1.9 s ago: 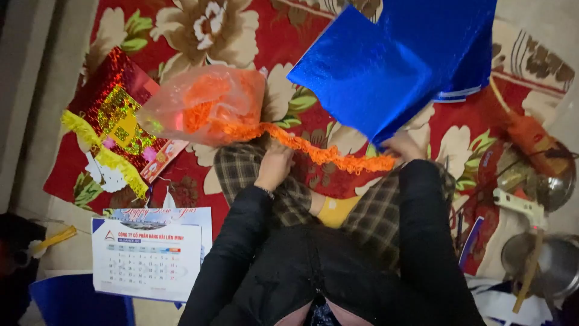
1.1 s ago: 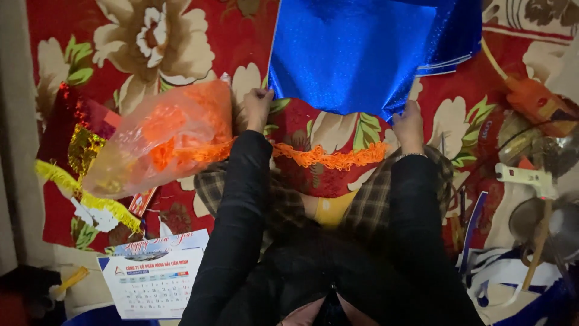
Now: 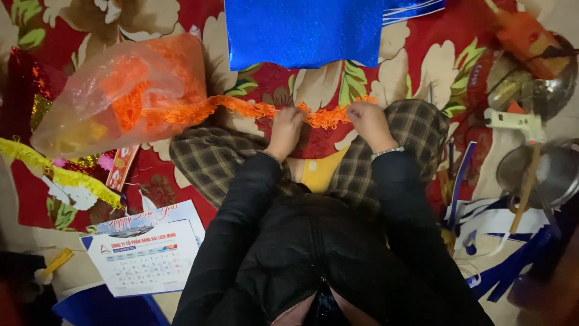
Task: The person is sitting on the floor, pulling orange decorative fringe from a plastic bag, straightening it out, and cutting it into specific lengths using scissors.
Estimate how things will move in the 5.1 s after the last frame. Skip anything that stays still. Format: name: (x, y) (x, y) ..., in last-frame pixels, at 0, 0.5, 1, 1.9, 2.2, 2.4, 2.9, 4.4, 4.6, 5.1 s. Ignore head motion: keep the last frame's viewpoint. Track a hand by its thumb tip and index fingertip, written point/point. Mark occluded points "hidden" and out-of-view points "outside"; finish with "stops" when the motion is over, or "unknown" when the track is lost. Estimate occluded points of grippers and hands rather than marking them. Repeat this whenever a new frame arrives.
short orange fringe strip: (321, 118) (320, 118) (321, 126) (315, 122) (314, 112) (316, 121) (332, 94) (328, 90) (327, 90) (319, 91)
left hand: (305, 119)/(304, 118) (305, 113)/(307, 109) (320, 122)/(324, 107) (274, 140)/(274, 113) (272, 125)/(272, 120) (274, 129)/(273, 126) (283, 102)/(284, 99) (281, 86)/(281, 90) stops
right hand: (346, 115)/(346, 111) (338, 112)/(341, 112) (330, 121)/(327, 117) (384, 94)/(379, 91) (376, 100)/(376, 99) (376, 102)/(375, 100) (380, 79)/(378, 80) (376, 78)/(375, 75) (374, 74)/(375, 78) (346, 84)/(346, 78)

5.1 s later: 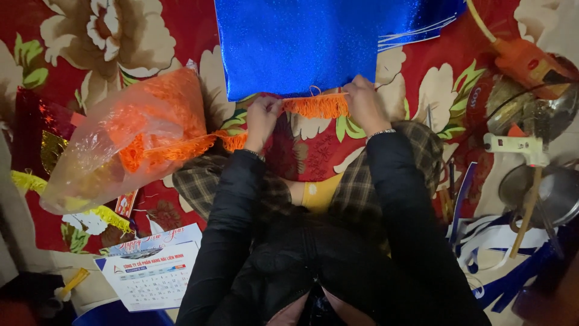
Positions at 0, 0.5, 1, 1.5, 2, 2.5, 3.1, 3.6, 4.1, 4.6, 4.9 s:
short orange fringe strip: (317, 106) (324, 106) (320, 109) (310, 114) (303, 110) (305, 109) (310, 112) stops
left hand: (281, 102)/(280, 105) (280, 101)/(278, 103) (268, 119)/(267, 121) (238, 131)/(238, 113) (224, 101)/(223, 101) (247, 118)/(237, 112) (240, 112)/(244, 117) (240, 109)/(240, 106) (234, 102)/(238, 102) stops
right hand: (345, 97)/(344, 91) (369, 93)/(369, 90) (365, 95)/(372, 92) (366, 95)/(372, 92) (366, 93)/(372, 92) (367, 93)/(374, 91) (368, 95)/(375, 93) (372, 97)/(378, 95) (373, 96)/(380, 95) (375, 95)/(381, 93) (383, 86)/(381, 89)

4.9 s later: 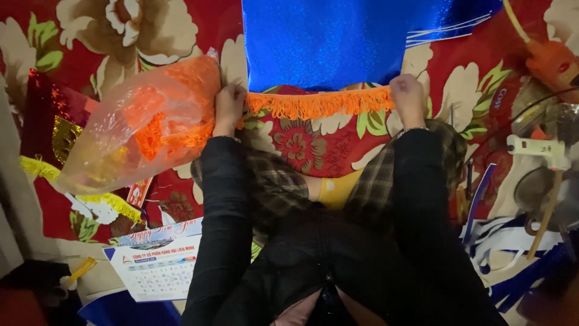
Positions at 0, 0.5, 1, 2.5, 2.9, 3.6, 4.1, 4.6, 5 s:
short orange fringe strip: (318, 104) (335, 99) (339, 105) (329, 112) (329, 112) (330, 112) (335, 106) (334, 115) (343, 100)
long orange fringe strip: hidden hidden (213, 133) (224, 138) (224, 137) (223, 137) (216, 133) (218, 134) (203, 139)
left hand: (244, 94)/(247, 97) (271, 108)/(276, 108) (284, 127)/(288, 128) (297, 150)/(295, 144) (291, 147)/(292, 148) (291, 152)/(293, 149) (291, 142)/(291, 145) (284, 130)/(285, 134) (277, 125)/(276, 130)
right hand: (393, 83)/(391, 86) (321, 103)/(317, 103) (302, 133)/(294, 107) (305, 144)/(291, 130) (304, 147)/(288, 133) (302, 141)/(299, 142) (306, 148)/(303, 137) (390, 91)/(386, 64) (450, 177)/(446, 176)

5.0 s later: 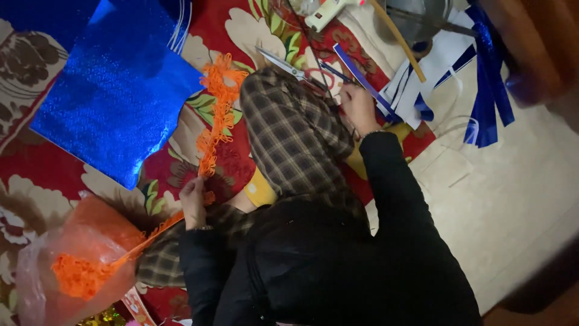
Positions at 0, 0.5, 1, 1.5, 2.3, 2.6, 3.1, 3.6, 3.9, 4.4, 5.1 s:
shiny blue foil sheet: (116, 101) (116, 101) (116, 101) (116, 101) (116, 101) (116, 101) (116, 101) (116, 101) (116, 101) (135, 101) outside
short orange fringe strip: (220, 118) (212, 135) (200, 145) (192, 148) (191, 145) (194, 144) (189, 146) (201, 149) stops
long orange fringe strip: (152, 237) (168, 229) (168, 220) (166, 222) (167, 219) (169, 218) (168, 217) (168, 220) (168, 221) (178, 212) (176, 215)
red-handled scissors: (303, 76) (325, 91) (234, 204) (213, 208) (219, 190) (213, 193) (214, 191) (285, 112) hidden hidden hidden
left hand: (198, 177)/(204, 180) (203, 183)/(207, 181) (208, 180)/(212, 179) (207, 182)/(209, 180) (211, 183)/(213, 183) (212, 183)/(214, 183) (214, 186)/(214, 184) (208, 182)/(209, 180) (206, 180)/(207, 178) (213, 182)/(207, 184) (214, 187)/(212, 185)
right hand: (341, 93)/(339, 94) (331, 102)/(325, 81) (248, 193)/(257, 201) (223, 199)/(246, 208) (225, 194)/(233, 189) (222, 200)/(231, 193) (222, 193)/(229, 188) (297, 124)/(308, 104) (359, 132)/(353, 97) (214, 69)/(221, 60) (188, 8)/(198, 7)

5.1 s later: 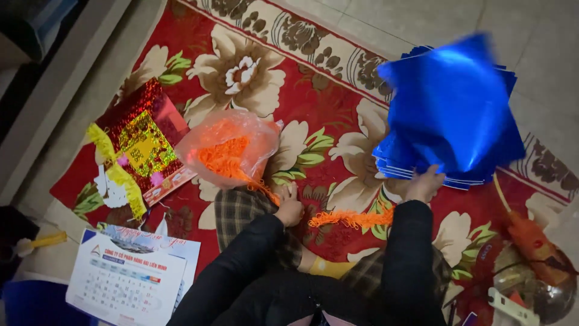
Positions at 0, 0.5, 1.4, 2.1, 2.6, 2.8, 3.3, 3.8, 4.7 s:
shiny blue foil sheet: (452, 107) (432, 160) stops
plastic bag of orange fringe: (228, 149) (228, 149) (249, 138) (203, 153) (191, 205) stops
short orange fringe strip: (355, 218) (355, 218) (355, 218) (355, 218) (355, 218) (355, 218) (355, 218) (355, 218) (384, 210)
long orange fringe strip: (264, 190) (272, 190) (308, 244) (273, 241) (319, 229) (353, 241) (389, 291) (357, 308) (337, 262)
left hand: (301, 215)/(299, 211) (315, 209)/(312, 207) (289, 143)/(290, 131) (211, 148)/(207, 134) (301, 242)/(304, 228) (306, 242)/(309, 235) (293, 254)/(295, 257) (250, 269)/(251, 272) (323, 203)/(324, 201)
right hand: (439, 157)/(439, 160) (390, 199)/(388, 193) (339, 279)/(339, 281) (338, 274)/(336, 274) (390, 239)/(389, 233) (468, 246)/(470, 244) outside (501, 325)/(497, 319) (443, 213)/(441, 219)

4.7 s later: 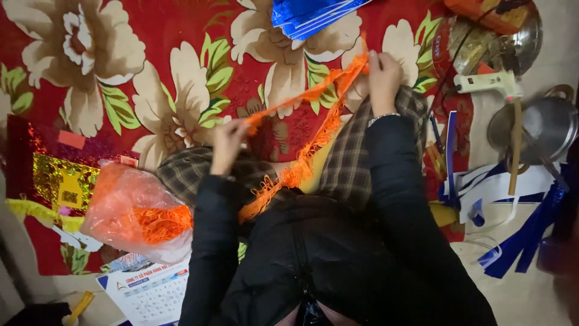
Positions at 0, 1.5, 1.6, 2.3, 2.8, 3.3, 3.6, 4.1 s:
short orange fringe strip: (303, 97) (274, 112) (272, 113) (259, 114) (259, 116) (249, 118) (249, 106) (275, 99)
long orange fringe strip: (294, 172) (283, 177) stops
left hand: (247, 126)/(248, 123) (202, 125)/(199, 122) (202, 125)/(200, 122) (191, 126)/(191, 122) (188, 126)/(187, 121) (172, 127)/(169, 122) (181, 131)/(176, 127) (203, 103)/(206, 108)
right hand: (373, 54)/(374, 62) (342, 92)/(349, 96) (334, 86)/(333, 83) (319, 103)/(313, 94) (305, 107)/(302, 104) (310, 104)/(311, 103) (331, 86)/(329, 84) (338, 65)/(337, 62)

